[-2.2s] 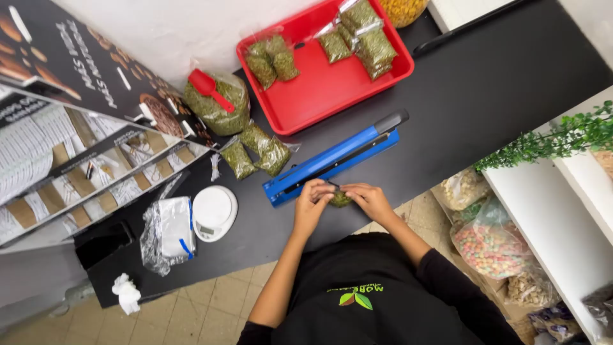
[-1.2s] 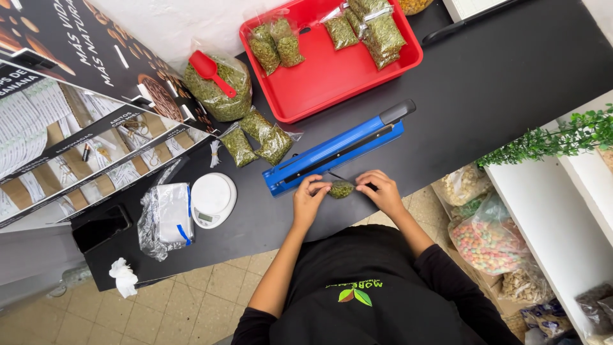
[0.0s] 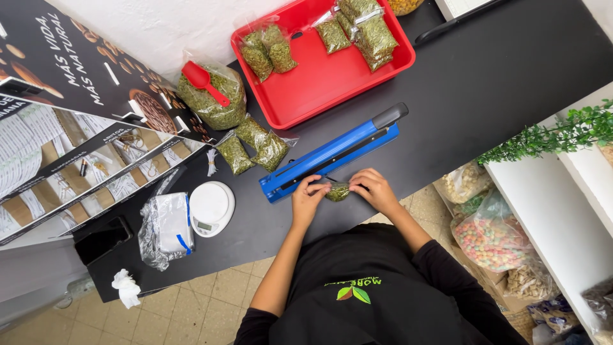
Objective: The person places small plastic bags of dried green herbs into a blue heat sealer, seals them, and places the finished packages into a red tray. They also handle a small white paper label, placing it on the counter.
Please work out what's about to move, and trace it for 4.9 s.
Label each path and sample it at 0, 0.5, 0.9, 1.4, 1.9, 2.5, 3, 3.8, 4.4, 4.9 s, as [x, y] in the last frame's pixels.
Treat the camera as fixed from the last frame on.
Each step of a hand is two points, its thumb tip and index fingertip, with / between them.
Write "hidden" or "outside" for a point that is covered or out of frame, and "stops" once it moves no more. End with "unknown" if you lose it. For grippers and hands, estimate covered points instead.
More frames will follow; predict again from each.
small clear bag of green herbs: [337, 192] [338, 191] [346, 188] [359, 168] [362, 159] [365, 163] [364, 166] [365, 166] [361, 162] [358, 160]
left hand: [330, 188]/[322, 176] [330, 186]/[322, 176] [336, 180]/[329, 174] [340, 168]/[333, 162] [365, 179]/[368, 167] [371, 157]/[368, 134] [366, 151]/[362, 131] [368, 155]/[368, 132] [356, 172]/[350, 147] [354, 181]/[346, 163]
right hand: [348, 186]/[349, 185] [343, 201]/[344, 176] [340, 198]/[340, 176] [355, 179]/[355, 163] [358, 165]/[357, 162] [361, 162]/[356, 158] stops

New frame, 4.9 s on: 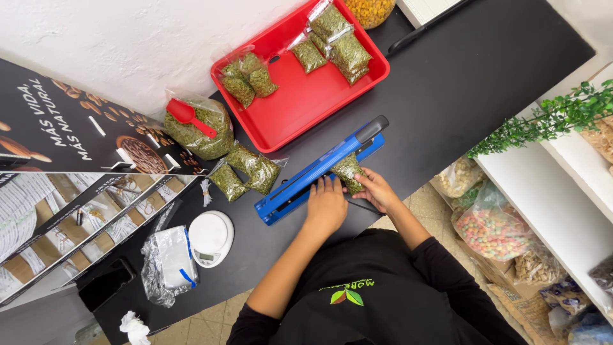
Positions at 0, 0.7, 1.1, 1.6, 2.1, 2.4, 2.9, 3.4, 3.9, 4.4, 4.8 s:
left hand: [346, 196]/[336, 178] [379, 134]/[386, 114] [378, 135]/[382, 120] [377, 135]/[381, 123] [377, 134]/[382, 122] [377, 134]/[382, 122] [377, 135]/[381, 123] [381, 138]/[383, 119] [371, 142]/[378, 105] [308, 186]/[311, 168] [340, 179]/[350, 179]

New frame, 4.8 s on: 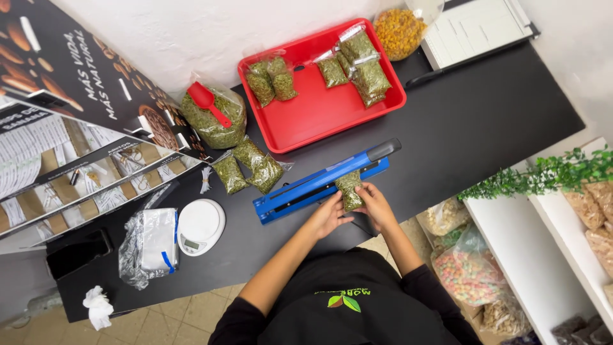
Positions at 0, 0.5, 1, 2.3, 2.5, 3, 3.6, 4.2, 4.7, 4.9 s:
small clear bag of green herbs: [351, 190] [353, 194] [352, 192] [297, 219] [285, 208] stops
bundle of white paper labels: [206, 179] [206, 179] [206, 179] [206, 179] [206, 179] [205, 173] [251, 205] [261, 212] [264, 218] [266, 219]
left hand: [343, 190]/[350, 192] [349, 190]/[350, 190] [350, 190]/[352, 186] [286, 220]/[286, 216] [267, 224]/[268, 220] [210, 188]/[195, 180] [233, 211]/[225, 193] [244, 217]/[245, 200] [247, 221]/[252, 204] [249, 223]/[255, 206]
right hand: [355, 185]/[354, 185] [362, 172]/[364, 172] [359, 169]/[362, 173] [319, 207]/[316, 207] [323, 208]/[321, 207] [327, 218]/[325, 216] [261, 222]/[259, 214] [241, 221]/[248, 204] [246, 218]/[248, 216] [250, 215]/[250, 216]

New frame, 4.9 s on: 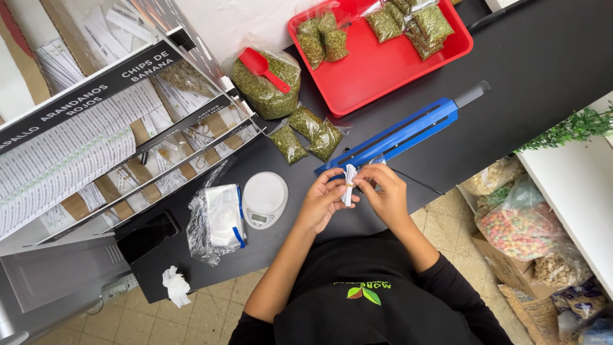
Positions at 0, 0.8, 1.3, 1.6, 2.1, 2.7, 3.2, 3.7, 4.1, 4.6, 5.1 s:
bundle of white paper labels: [350, 185] [347, 185] [353, 191] [355, 193] [358, 195] [363, 200] [287, 168] [271, 154] [268, 158] stops
small white paper label: hidden hidden hidden hidden hidden [373, 182] [394, 179] [395, 186] [413, 174] [423, 170] [405, 175]
left hand: [345, 188]/[344, 171] [344, 190]/[334, 170] [351, 196]/[344, 174] [353, 197]/[346, 174] [357, 200]/[351, 178] [358, 206]/[354, 184] [290, 173]/[281, 158] [270, 159]/[265, 144] [365, 181]/[367, 174] [365, 183]/[364, 170] [368, 182]/[364, 169]
right hand: [355, 177]/[356, 177] [356, 192]/[361, 194] [360, 182]/[365, 179] [359, 184]/[363, 185] [364, 182]/[367, 187] [383, 171]/[385, 178] [413, 181]/[420, 182] [402, 196]/[411, 191] [410, 179]/[414, 165] [416, 178]/[424, 159] [411, 175]/[418, 174]

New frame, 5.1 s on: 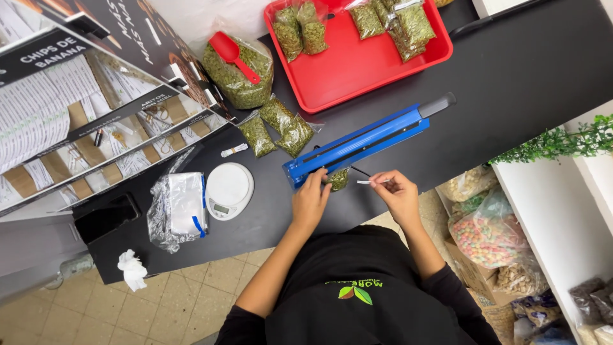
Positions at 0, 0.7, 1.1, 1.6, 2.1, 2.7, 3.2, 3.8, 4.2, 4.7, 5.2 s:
small white paper label: [365, 182] [337, 168] [337, 172] [330, 173] [333, 171] [337, 173] [338, 175] [337, 176] [336, 176] hidden hidden
right hand: [370, 183]/[377, 182] [342, 165]/[338, 166] [342, 166]/[341, 167] [335, 170]/[333, 170] [338, 170]/[337, 167] [349, 172]/[347, 173] [348, 174]/[345, 171] [344, 174]/[346, 176] [344, 184]/[347, 174] [341, 186]/[340, 179] [341, 185]/[341, 178]

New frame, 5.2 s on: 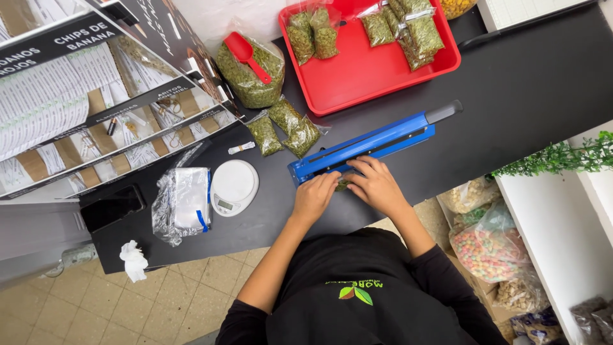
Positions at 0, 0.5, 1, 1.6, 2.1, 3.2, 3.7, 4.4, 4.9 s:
small clear bag of green herbs: [343, 182] [343, 180] [347, 180] [347, 183] [351, 184] [349, 184] [345, 184] [355, 188] [356, 187]
small white paper label: hidden hidden [347, 175] [347, 180] [351, 181] [349, 183] [345, 184] [356, 187] [357, 186]
left hand: [337, 183]/[339, 174] [332, 182]/[331, 170] [332, 180]/[326, 170] [331, 182]/[331, 179] [339, 188]/[340, 182] [337, 187]/[337, 180] [333, 186]/[330, 178] [352, 188]/[355, 180] [351, 188]/[353, 178]
right hand: [348, 185]/[348, 179] [356, 175]/[354, 174] [361, 175]/[361, 173] [362, 180]/[365, 178] [365, 181]/[366, 176] [359, 188]/[360, 185] [358, 187]/[360, 185] [362, 189]/[363, 186] [364, 187]/[365, 182]

